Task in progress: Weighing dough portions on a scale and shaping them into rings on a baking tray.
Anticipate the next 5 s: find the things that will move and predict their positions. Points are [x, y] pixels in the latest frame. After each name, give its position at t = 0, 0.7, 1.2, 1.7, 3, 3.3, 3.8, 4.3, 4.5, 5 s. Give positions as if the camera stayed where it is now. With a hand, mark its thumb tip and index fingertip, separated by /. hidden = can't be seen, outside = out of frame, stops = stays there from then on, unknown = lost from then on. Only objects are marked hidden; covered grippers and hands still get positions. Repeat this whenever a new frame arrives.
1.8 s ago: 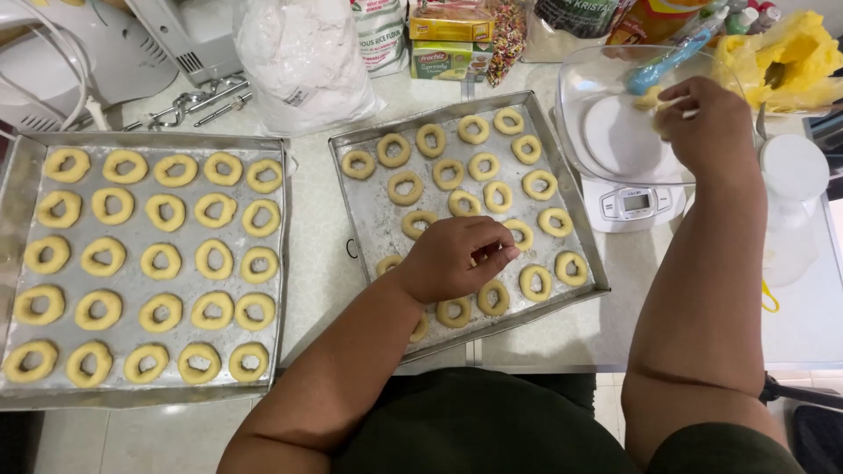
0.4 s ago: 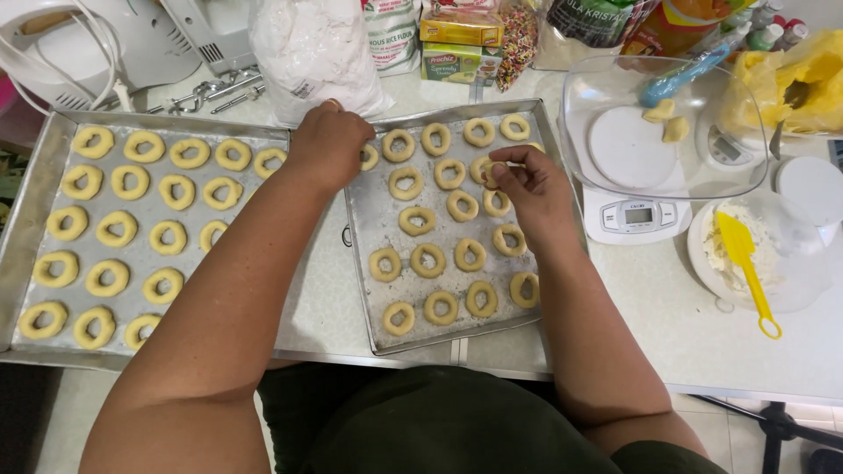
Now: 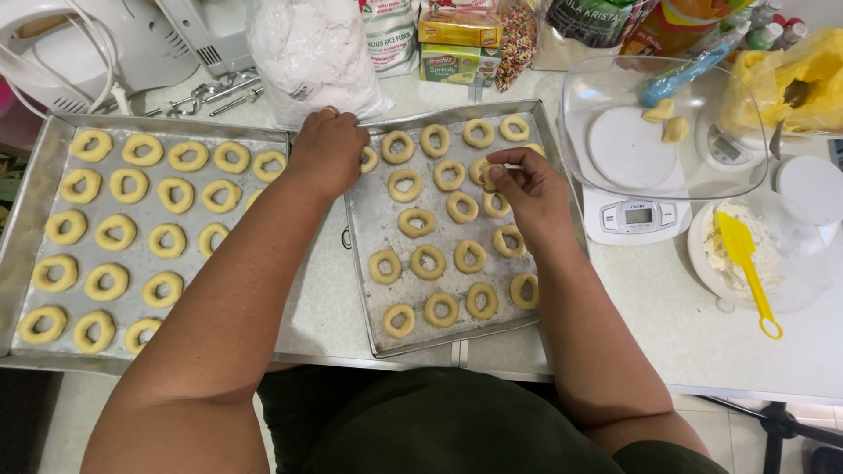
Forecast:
small piece of pale yellow dough: [491, 175] [490, 176] [490, 172] [490, 168] [465, 188] [467, 188] [463, 191] [476, 188] [473, 191] [464, 188]
left hand: [354, 153]/[361, 149] [353, 146]/[362, 139] [354, 145]/[360, 145] [384, 157]/[393, 150] [462, 197]/[467, 183] [461, 191]/[466, 181] [467, 198]/[465, 178] [471, 199]/[472, 186] [474, 202]/[466, 189] [462, 194]/[467, 179]
right hand: [497, 171]/[495, 159] [494, 171]/[492, 159] [497, 166]/[492, 155] [498, 164]/[492, 152] [476, 188]/[474, 173] [474, 190]/[478, 175] [472, 193]/[467, 178] [482, 190]/[484, 171] [481, 189]/[482, 178] [474, 188]/[471, 191]

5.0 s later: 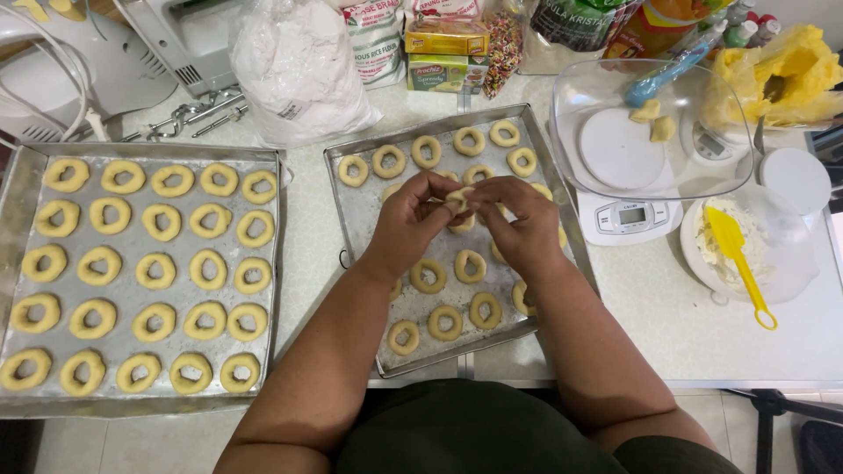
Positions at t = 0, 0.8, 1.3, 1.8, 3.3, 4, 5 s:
left hand: [457, 204]/[461, 188] [453, 203]/[462, 193] [453, 205]/[451, 195] [467, 209]/[458, 191] [450, 186]/[460, 180] [466, 199]/[481, 183] [464, 203]/[476, 186]
right hand: [469, 196]/[466, 200] [474, 196]/[473, 199] [457, 209]/[458, 187] [473, 197]/[467, 202] [457, 207]/[465, 187] [475, 197]/[478, 201] [470, 200]/[475, 203]

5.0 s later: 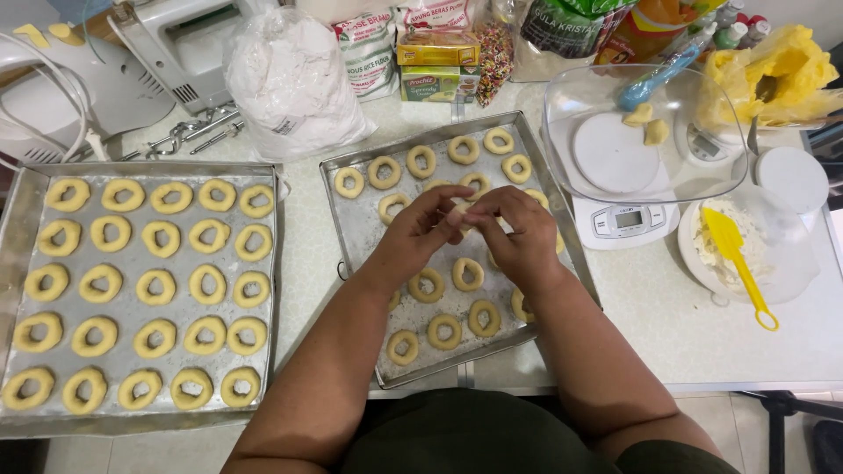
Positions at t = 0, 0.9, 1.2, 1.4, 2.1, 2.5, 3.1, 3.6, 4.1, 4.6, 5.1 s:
left hand: [459, 213]/[471, 195] [454, 206]/[469, 201] [458, 210]/[466, 195] [446, 200]/[458, 198] [455, 208]/[472, 198] [455, 203]/[462, 189] [473, 221]/[474, 198] [454, 207]/[451, 199] [470, 214]/[461, 191] [462, 213]/[455, 178] [460, 207]/[461, 201]
right hand: [465, 210]/[470, 212] [455, 219]/[459, 210] [465, 209]/[465, 207] [449, 222]/[460, 194] [468, 210]/[470, 215] [471, 205]/[470, 173] [470, 209]/[468, 200] [457, 219]/[460, 204] [471, 205]/[464, 199] [462, 217]/[461, 185] [469, 212]/[471, 195]

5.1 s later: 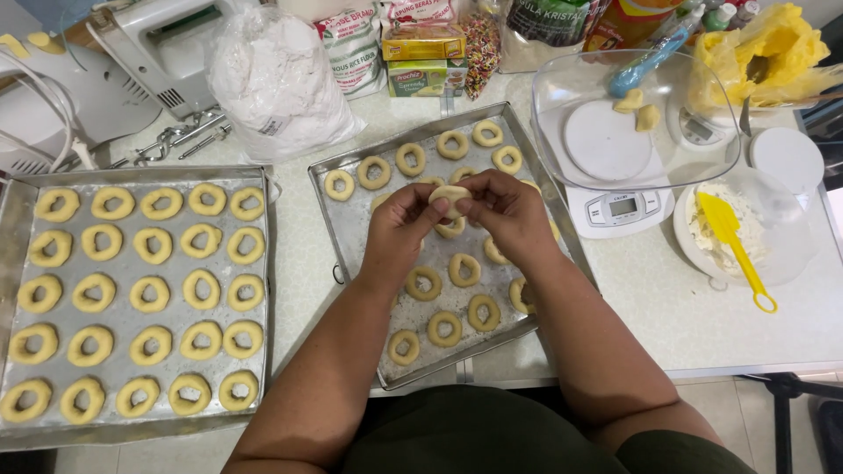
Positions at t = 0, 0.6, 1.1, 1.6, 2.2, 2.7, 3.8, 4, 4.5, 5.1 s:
left hand: [448, 201]/[449, 194] [455, 204]/[452, 198] [441, 198]/[445, 204] [445, 202]/[449, 206] [435, 197]/[443, 203] [445, 204]/[447, 208] [456, 213]/[449, 219] [454, 211]/[450, 216] [435, 199]/[436, 205] [448, 212]/[440, 210]
right hand: [458, 205]/[459, 188] [453, 206]/[458, 178] [452, 207]/[454, 200] [449, 220]/[458, 212] [462, 210]/[459, 203] [456, 218]/[454, 185] [469, 216]/[467, 160] [467, 223]/[471, 159] [455, 224]/[459, 172] [459, 212]/[464, 173]

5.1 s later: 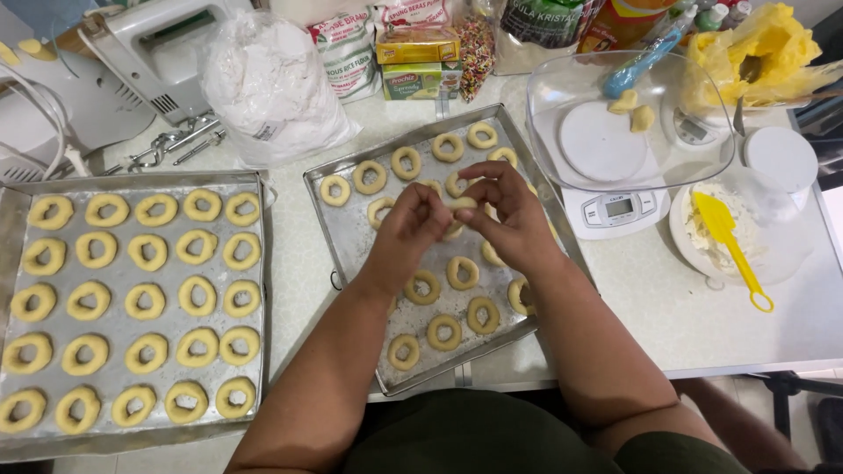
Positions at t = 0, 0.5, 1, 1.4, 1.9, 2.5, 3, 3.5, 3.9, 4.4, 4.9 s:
left hand: [448, 213]/[440, 211] [461, 221]/[453, 214] [449, 211]/[447, 196] [458, 220]/[444, 197] [429, 204]/[417, 185] [434, 206]/[432, 187] [445, 211]/[443, 190] [460, 232]/[452, 199] [463, 228]/[450, 192] [453, 217]/[451, 192] [446, 211]/[440, 187]
right hand: [460, 213]/[464, 173] [465, 202]/[461, 189] [467, 200]/[455, 183] [480, 187]/[466, 180] [454, 213]/[458, 173] [449, 221]/[455, 194] [458, 203]/[458, 196] [470, 191]/[465, 184] [477, 188]/[469, 181] [475, 190]/[465, 185] [455, 214]/[453, 187]

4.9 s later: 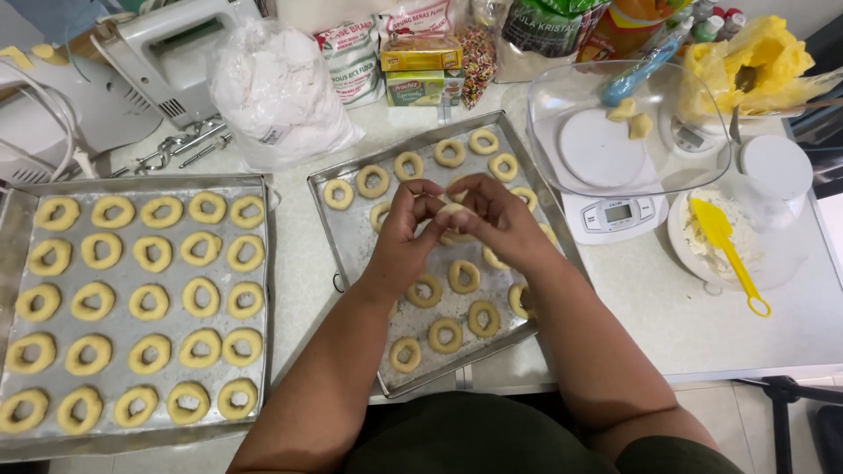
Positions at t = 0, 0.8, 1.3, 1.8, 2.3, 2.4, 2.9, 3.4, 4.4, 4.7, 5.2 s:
small piece of pale yellow dough: [453, 211] [451, 208] [448, 210] [451, 212] [449, 212] [442, 211] [449, 207] [443, 203] [447, 210] [357, 201] [354, 232]
left hand: [445, 216]/[440, 193] [453, 216]/[445, 207] [442, 208]/[437, 194] [442, 211]/[442, 195] [434, 206]/[436, 196] [434, 205]/[436, 195] [447, 217]/[439, 195] [417, 189]/[438, 190] [442, 218]/[440, 210] [362, 206]/[355, 196] [356, 227]/[351, 219]
right hand: [454, 219]/[452, 192] [460, 200]/[457, 186] [454, 214]/[454, 188] [457, 201]/[452, 190] [495, 174]/[535, 127] [511, 169]/[551, 130] [459, 200]/[456, 187] [451, 217]/[448, 203] [456, 210]/[463, 160] [473, 189]/[471, 160] [472, 193]/[468, 172]

